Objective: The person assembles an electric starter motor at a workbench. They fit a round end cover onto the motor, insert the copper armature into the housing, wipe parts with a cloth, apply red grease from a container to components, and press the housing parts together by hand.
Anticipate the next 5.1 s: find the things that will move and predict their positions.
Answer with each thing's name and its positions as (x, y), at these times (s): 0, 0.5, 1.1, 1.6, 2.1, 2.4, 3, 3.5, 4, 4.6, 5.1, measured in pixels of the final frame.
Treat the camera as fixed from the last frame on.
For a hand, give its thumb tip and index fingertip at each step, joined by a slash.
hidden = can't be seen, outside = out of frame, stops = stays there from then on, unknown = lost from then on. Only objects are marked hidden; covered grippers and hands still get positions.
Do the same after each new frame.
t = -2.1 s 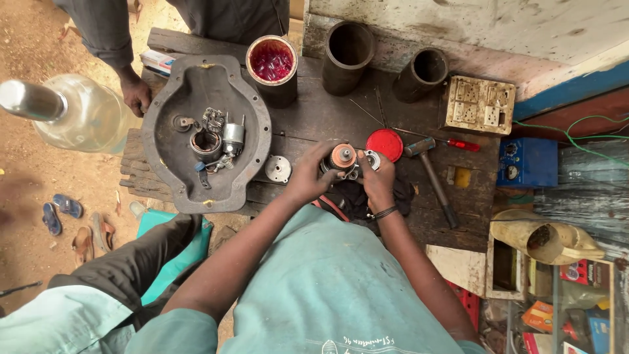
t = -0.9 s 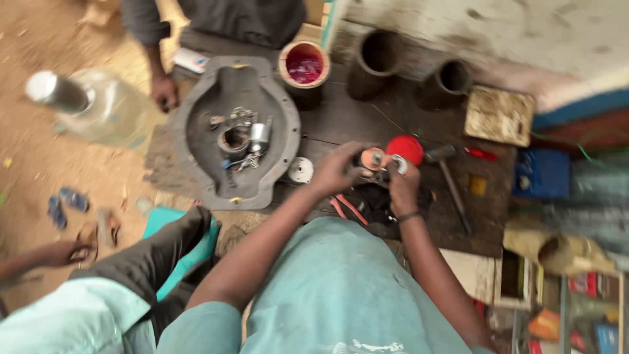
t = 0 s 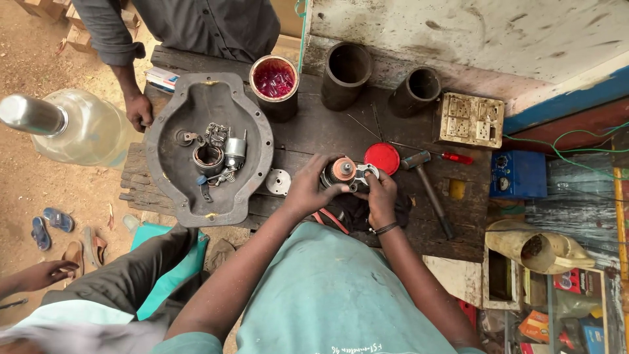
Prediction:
cylindrical field housing with brush holder: (208, 157) (208, 157) (208, 157) (208, 157) (198, 158) (186, 168) (347, 202) (367, 192) (361, 182) (377, 201) (374, 226)
left hand: (344, 186)/(340, 155) (343, 187)/(340, 157) (289, 184)/(281, 166) (219, 174)/(183, 150) (217, 160)/(186, 156) (212, 169)/(184, 159) (346, 234)/(323, 173) (356, 207)/(356, 159) (327, 165)/(373, 169) (355, 176)/(394, 188) (324, 186)/(387, 196)
right hand: (368, 172)/(361, 168) (369, 172)/(362, 171) (364, 170)/(359, 169) (368, 171)/(363, 169) (374, 174)/(367, 172) (381, 178)/(393, 175) (330, 244)/(344, 173) (393, 225)/(374, 172) (395, 183)/(363, 174) (406, 210)/(378, 182) (395, 247)/(380, 185)

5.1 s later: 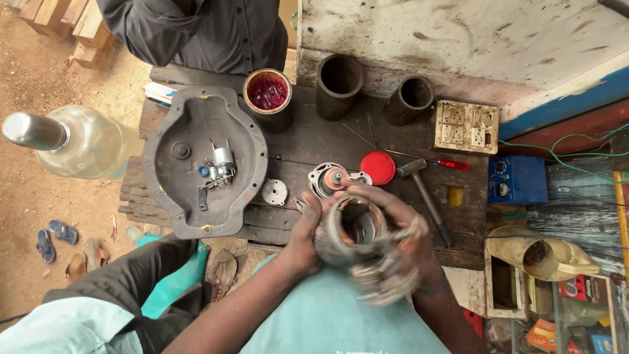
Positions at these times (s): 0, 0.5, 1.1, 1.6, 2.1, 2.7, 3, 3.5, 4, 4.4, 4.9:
cylindrical field housing with brush holder: (352, 229) (339, 213) (320, 185) (323, 182) (324, 176) (324, 180) (326, 177) (323, 179) (324, 178) stops
left hand: (303, 192)/(366, 201) (316, 203)/(333, 188) (293, 185)/(320, 165) (297, 196)/(315, 176) (333, 197)/(316, 151) (337, 195)/(317, 155) (338, 193)/(318, 156) (334, 192)/(317, 162) (333, 195)/(319, 160) stops
right hand: (367, 248)/(357, 189) (347, 220)/(350, 179) (344, 180)/(330, 153) (324, 213)/(332, 151) (328, 198)/(332, 149) (331, 201)/(327, 156) (332, 198)/(329, 154) (358, 190)/(349, 163) (344, 194)/(345, 167) (347, 194)/(347, 168) (351, 193)/(351, 165)

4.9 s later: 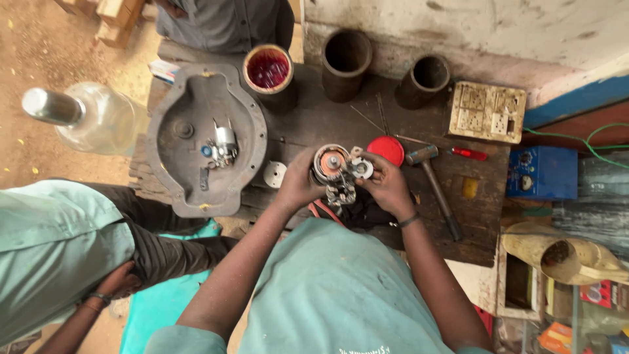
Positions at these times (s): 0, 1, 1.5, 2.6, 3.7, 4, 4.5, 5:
silver cylindrical solenoid: (224, 139) (224, 139) (224, 139) (224, 139) (224, 139) (218, 141) (199, 130) (174, 171)
left hand: (333, 182)/(324, 147) (323, 177)/(329, 144) (326, 184)/(321, 150) (320, 189)/(311, 145) (252, 177)/(255, 172) (219, 147)/(208, 149) (207, 128)/(200, 129) (186, 168)/(168, 157)
right hand: (357, 180)/(359, 152) (351, 184)/(363, 158) (352, 183)/(361, 152) (343, 191)/(358, 167) (318, 199)/(327, 195) (327, 201)/(324, 191) (338, 211)/(349, 198) (210, 166)/(206, 154)

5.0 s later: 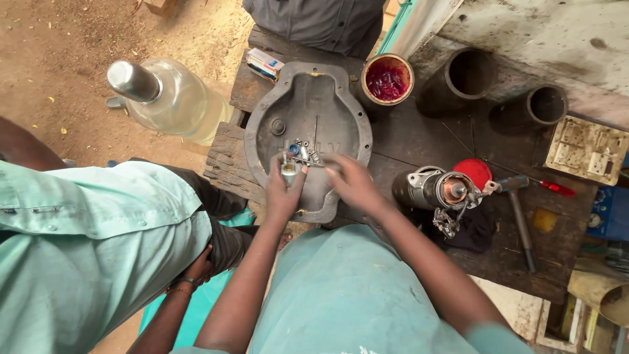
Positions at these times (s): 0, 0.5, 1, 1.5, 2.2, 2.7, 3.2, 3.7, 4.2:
silver cylindrical solenoid: (289, 169) (293, 165) (315, 154) (323, 149) stops
small metal plunger with white tip: (304, 151) (310, 146) (404, 251) (497, 246) (497, 207) (482, 196) (481, 198) (488, 199) (483, 200)
left hand: (304, 169)/(287, 155) (309, 165)/(287, 149) (324, 160)/(314, 138) (381, 171)/(385, 152) (420, 213)/(435, 176) (427, 218)/(439, 176) (425, 216)/(436, 175) (421, 216)/(437, 177) (419, 214)/(433, 178)
right hand: (329, 173)/(325, 159) (302, 152)/(315, 145) (403, 253)/(401, 239) (506, 249)/(499, 238) (486, 207)/(494, 198) (473, 200)/(482, 191) (472, 200)/(482, 190) (474, 201)/(486, 193) (478, 201)/(485, 190)

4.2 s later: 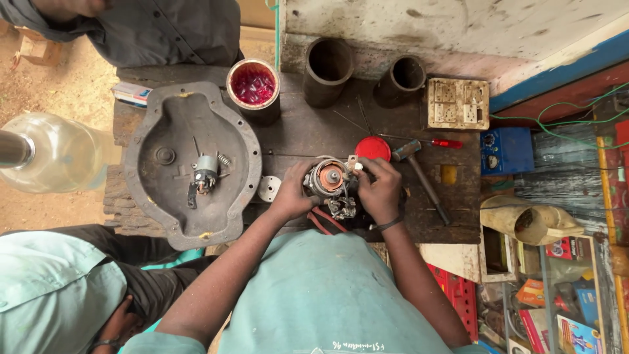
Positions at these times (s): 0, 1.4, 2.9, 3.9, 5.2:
left hand: (318, 198)/(318, 160) (325, 200)/(321, 157) (320, 200)/(320, 157) (325, 173)/(327, 156) (231, 323)/(232, 325)
right hand: (359, 169)/(360, 157) (358, 173)/(358, 160) (355, 160)/(352, 157) (354, 164)/(351, 159) (234, 94)/(233, 87)

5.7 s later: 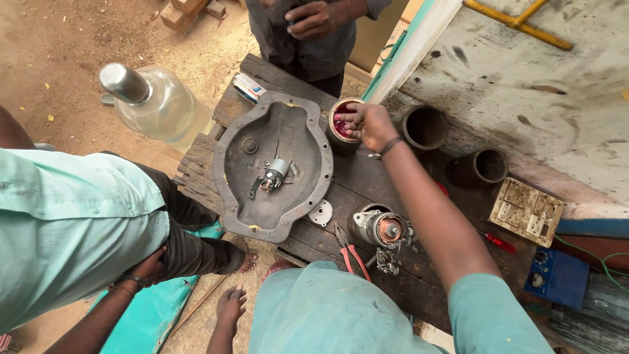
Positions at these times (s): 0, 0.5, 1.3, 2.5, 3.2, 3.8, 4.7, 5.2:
starter motor drive housing with copper armature: (382, 227) (382, 227) (388, 218) (398, 217) (406, 220) (411, 216) (405, 220) (410, 216)
left hand: (241, 287)/(240, 288) (344, 252)/(343, 241) (422, 232)/(416, 223) (425, 236)/(427, 225) (430, 232)/(426, 226) (437, 231)/(431, 220) (435, 233)/(431, 225) (437, 233)/(440, 225)
right hand: (358, 120)/(349, 109) (490, 230)/(481, 208) (466, 260)/(465, 224) (439, 243)/(443, 214) (444, 240)/(445, 212) (463, 240)/(450, 214) (436, 265)/(419, 253) (450, 214)/(424, 207)

